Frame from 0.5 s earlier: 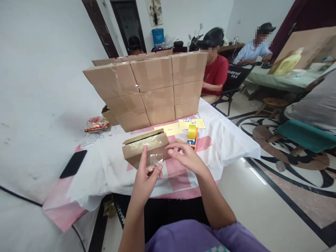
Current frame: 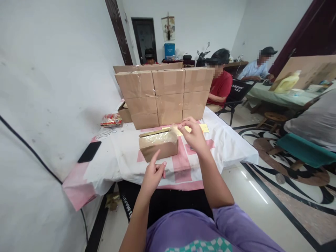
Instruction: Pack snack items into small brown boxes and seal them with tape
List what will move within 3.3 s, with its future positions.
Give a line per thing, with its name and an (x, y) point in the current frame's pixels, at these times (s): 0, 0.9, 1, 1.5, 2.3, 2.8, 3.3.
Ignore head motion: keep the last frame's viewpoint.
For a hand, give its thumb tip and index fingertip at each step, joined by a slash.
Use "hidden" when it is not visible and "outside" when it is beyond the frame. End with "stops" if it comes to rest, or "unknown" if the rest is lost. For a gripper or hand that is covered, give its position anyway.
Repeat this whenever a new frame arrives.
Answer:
strip of clear tape: (169, 143) (143, 140) (145, 141) (147, 142) hidden hidden hidden
left hand: (168, 163)/(160, 151) (146, 144)/(143, 140) (146, 144)/(141, 140) (150, 150)/(146, 144) (149, 150)/(145, 147) (146, 152)/(143, 147) (149, 150)/(141, 147)
right hand: (177, 128)/(177, 132) (139, 135)/(145, 136) (141, 135)/(145, 136) (145, 138)/(147, 139) (143, 140)/(151, 132) (191, 118)/(191, 118) (198, 128)/(200, 129)

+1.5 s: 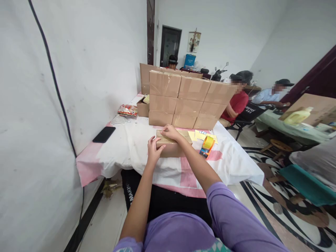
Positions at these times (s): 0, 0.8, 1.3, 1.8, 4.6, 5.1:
small brown cardboard box: (172, 144) (171, 144) (170, 143) (165, 142) hidden (165, 141)
yellow sheet with stickers: (206, 136) (206, 136) (206, 136) (203, 136) (204, 135) (213, 136)
right hand: (161, 133)/(163, 134) (159, 135)/(166, 129) (204, 126)/(204, 126) (207, 137)/(208, 138) (213, 136)/(215, 135) (215, 137)/(217, 135)

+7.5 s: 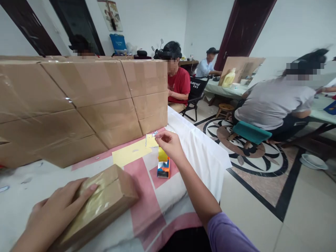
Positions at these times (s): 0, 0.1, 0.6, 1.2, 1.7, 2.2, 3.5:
small brown cardboard box: hidden (95, 203) (91, 210) (84, 216) stops
small white sticker label: (154, 137) (148, 143) (133, 177) (129, 183) stops
right hand: (157, 139)/(156, 138) (149, 146)/(147, 145) (136, 179)/(132, 179) (133, 183)/(126, 182) (140, 189)/(127, 182) (138, 191)/(127, 190) (134, 183)/(126, 181)

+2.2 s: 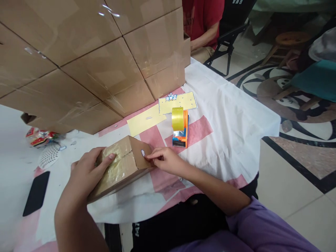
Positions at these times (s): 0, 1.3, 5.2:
small brown cardboard box: (121, 167) (121, 167) (200, 61)
right hand: (154, 160)/(142, 159) (149, 153)/(141, 150) (196, 70)/(216, 55)

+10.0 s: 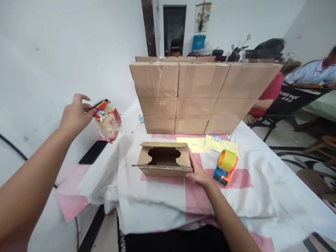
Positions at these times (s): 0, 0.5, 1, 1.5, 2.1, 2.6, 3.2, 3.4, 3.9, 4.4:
small brown cardboard box: (164, 160) (171, 221) (171, 221) (170, 196) (157, 190) (158, 196) (170, 200) (168, 185) (166, 176) (167, 171)
red and clear snack bag: (107, 121) (129, 180) (189, 127) (163, 156) (198, 142) (241, 171) (158, 179) (163, 161) (164, 155) (162, 158)
left hand: (94, 112)/(89, 102) (70, 123)/(90, 52) (140, 137)/(146, 136) (164, 186)/(165, 165) (134, 174)/(135, 169) (182, 172)/(181, 155) (187, 190)/(201, 174) (182, 179)/(179, 160) (177, 168)/(175, 160) (188, 178)/(184, 164)
right hand: (187, 176)/(189, 147) (157, 206)/(170, 127) (187, 151)/(202, 119) (168, 168)/(182, 138) (195, 155)/(213, 136) (211, 187)/(250, 142) (178, 172)/(177, 154) (181, 159)/(183, 142) (181, 154)/(186, 132) (172, 153)/(166, 144)

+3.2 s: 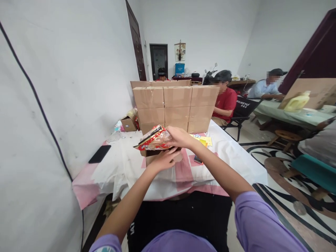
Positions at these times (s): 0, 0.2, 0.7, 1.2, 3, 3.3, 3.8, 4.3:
small brown cardboard box: (162, 155) (161, 150) (159, 148) (160, 143) (163, 148) (165, 146) (162, 147) (166, 148)
red and clear snack bag: (155, 139) (157, 132) (157, 129) (156, 140) (161, 144) stops
left hand: (173, 161)/(182, 151) (170, 156)/(168, 147) (167, 150)/(166, 147) (174, 154)/(171, 148) (174, 155)/(174, 145) stops
right hand: (166, 145)/(164, 134) (167, 138)/(167, 128) (167, 135)/(169, 123) (163, 142)/(159, 137) unknown

